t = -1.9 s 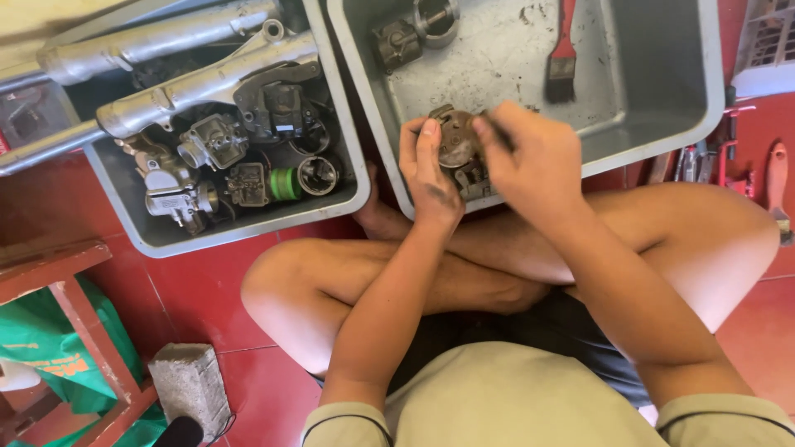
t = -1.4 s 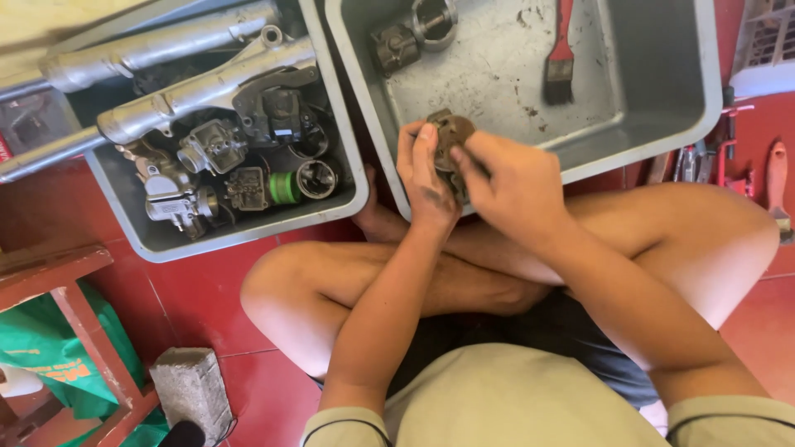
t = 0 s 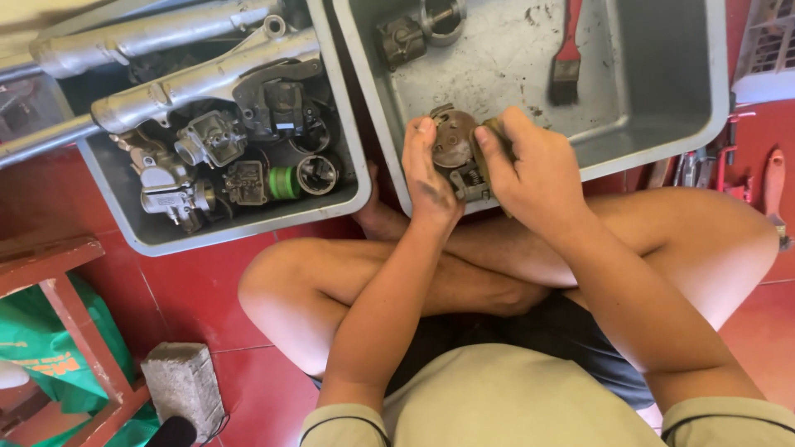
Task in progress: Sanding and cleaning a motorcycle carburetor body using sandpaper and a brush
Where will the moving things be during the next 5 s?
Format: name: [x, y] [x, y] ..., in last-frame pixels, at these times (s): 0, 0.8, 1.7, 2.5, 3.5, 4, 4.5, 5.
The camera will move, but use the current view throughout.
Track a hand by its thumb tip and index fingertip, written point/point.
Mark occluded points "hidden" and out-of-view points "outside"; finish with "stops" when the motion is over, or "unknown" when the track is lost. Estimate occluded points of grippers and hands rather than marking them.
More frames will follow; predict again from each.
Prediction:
left hand: [418, 120]/[442, 130] [446, 118]/[446, 124] [440, 119]/[445, 127] [445, 116]/[447, 124] [429, 119]/[437, 127] [436, 118]/[444, 125] [441, 120]/[443, 126] [435, 121]/[443, 130]
right hand: [484, 128]/[499, 153] [480, 135]/[501, 162] [491, 112]/[504, 145] [481, 120]/[505, 152] [478, 126]/[504, 151] [474, 131]/[502, 155] stops

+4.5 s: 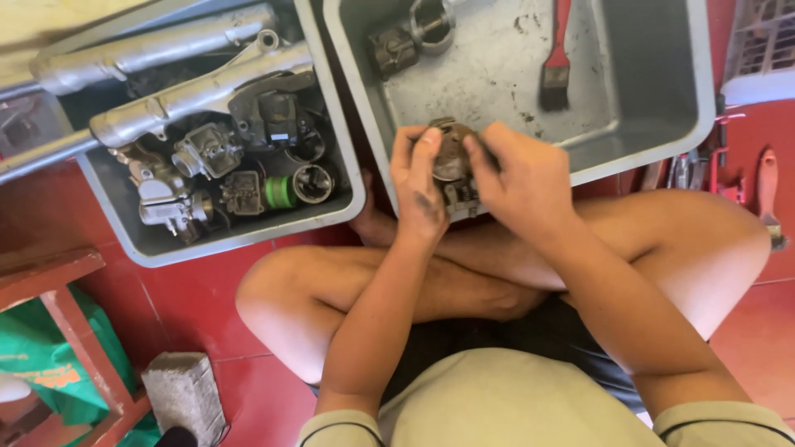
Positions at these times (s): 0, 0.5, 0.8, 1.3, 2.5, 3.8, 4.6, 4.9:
left hand: [431, 130]/[433, 136] [424, 131]/[433, 139] [429, 130]/[438, 139] [424, 134]/[437, 144] [432, 134]/[436, 139] [414, 130]/[435, 135] [421, 126]/[444, 139] [412, 126]/[425, 132]
right hand: [468, 142]/[496, 165] [464, 145]/[492, 174] [468, 150]/[497, 178] [468, 145]/[495, 175] [470, 137]/[494, 159] [480, 137]/[506, 126] [501, 140]/[492, 152] [503, 139]/[473, 142]

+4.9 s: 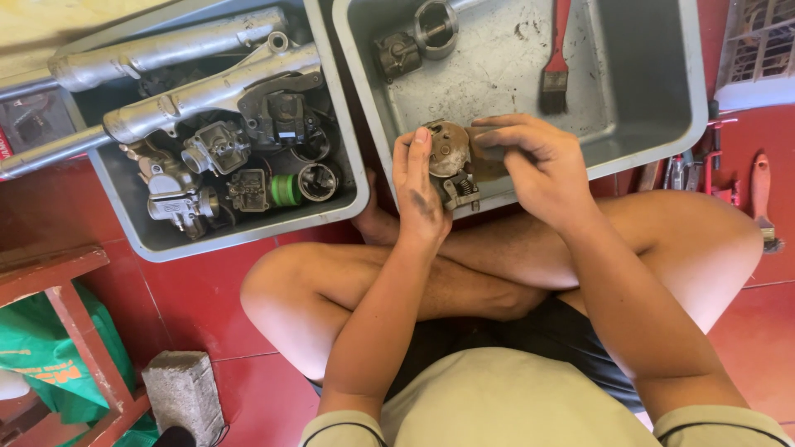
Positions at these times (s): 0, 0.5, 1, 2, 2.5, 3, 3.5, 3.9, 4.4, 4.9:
dirty metal carburetor body: [451, 164] [451, 157] [444, 150] [439, 161] [447, 168] [448, 167] [449, 165] [432, 178] [444, 172] [443, 173]
folded dark sandpaper piece: [492, 153] [487, 161] [473, 170] [471, 161] [485, 150] [486, 152] [499, 157] [502, 135] [486, 139] [487, 148]
left hand: [419, 130]/[431, 136] [421, 125]/[432, 136] [411, 133]/[421, 129] [407, 144]/[438, 129] [401, 140]/[443, 133] [404, 134]/[445, 133] [411, 134]/[435, 131] [400, 140]/[442, 140] [412, 123]/[444, 131] [411, 130]/[444, 130]
right hand: [507, 144]/[478, 146] [479, 149]/[472, 146] [446, 200]/[450, 162] [449, 176]/[458, 140] [467, 170]/[465, 146] [462, 169]/[469, 136] [478, 176]/[490, 111] [494, 148]/[497, 115] [481, 162]/[497, 130] [484, 148]/[487, 112]

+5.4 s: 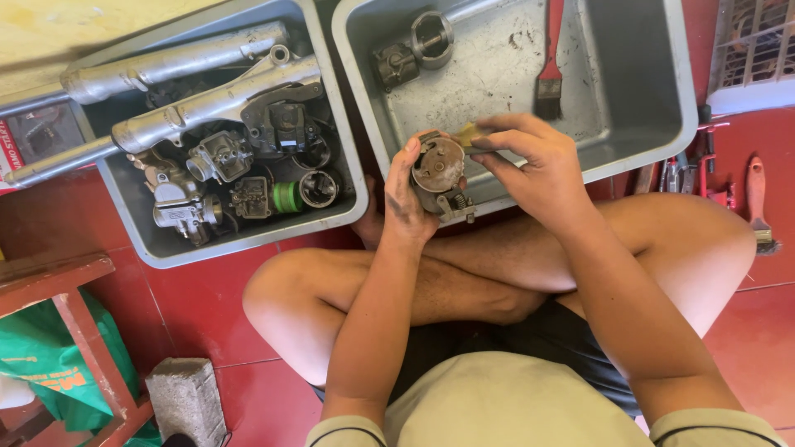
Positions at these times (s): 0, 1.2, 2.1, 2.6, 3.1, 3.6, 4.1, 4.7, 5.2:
folded dark sandpaper piece: [476, 138] [498, 186] [488, 172] [483, 180] [489, 168] [484, 167] [490, 163] [479, 178] [479, 164]
left hand: [410, 137]/[441, 131] [446, 157]/[446, 141] [419, 157]/[433, 135] [422, 157]/[443, 134] [426, 161]/[441, 137] [423, 165]/[431, 138] [414, 168]/[421, 144] [412, 167]/[415, 142] [422, 168]/[418, 143]
right hand: [474, 152]/[475, 143] [485, 160]/[492, 174] [478, 171]/[477, 178] [473, 168]/[481, 183] [487, 150]/[495, 175] [473, 157]/[486, 183] [474, 152]/[481, 176] [475, 157]/[482, 162] [470, 151]/[473, 165]

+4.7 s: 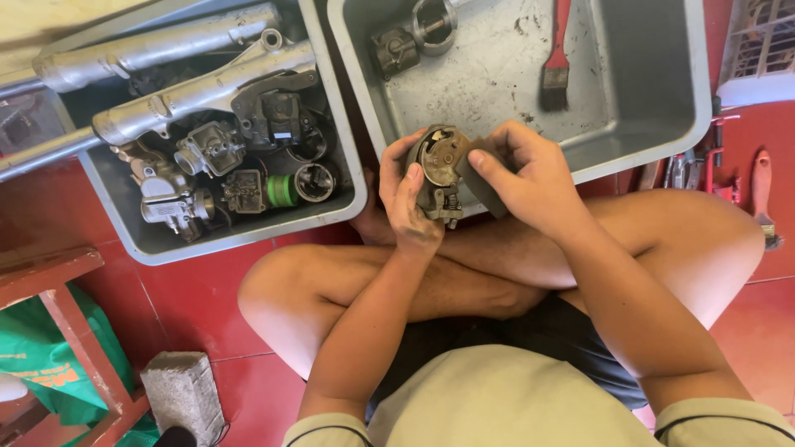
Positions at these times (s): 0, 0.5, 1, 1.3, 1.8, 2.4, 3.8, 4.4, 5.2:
folded dark sandpaper piece: [482, 176] [482, 162] [486, 157] [484, 167] [482, 170] [488, 153] [489, 156] [485, 172] [493, 156]
left hand: [414, 165]/[416, 139] [423, 167]/[420, 140] [417, 165]/[422, 143] [416, 163]/[422, 141] [413, 166]/[420, 143] [416, 166]/[424, 142] [418, 165]/[429, 142] [410, 161]/[424, 138] [421, 161]/[432, 138]
right hand: [479, 154]/[486, 160] [473, 149]/[476, 163] [484, 141]/[490, 162] [467, 160]/[479, 183] [473, 153]/[483, 176] [483, 142]/[485, 161] [480, 143]/[487, 157] [472, 165]/[483, 178] [480, 153]/[489, 167]

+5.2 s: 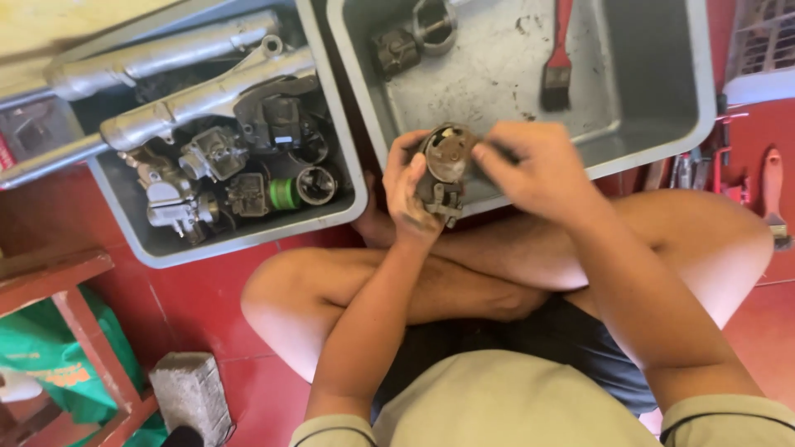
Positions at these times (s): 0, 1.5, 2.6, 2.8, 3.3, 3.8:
left hand: [422, 158]/[433, 135] [422, 157]/[433, 135] [415, 152]/[430, 130] [415, 152]/[430, 130] [418, 155]/[434, 132] [439, 158]/[455, 132]
right hand: [481, 150]/[490, 165] [480, 160]/[492, 181] [473, 166]/[481, 186] [479, 149]/[487, 170] [473, 153]/[483, 171] [493, 129]/[516, 142]

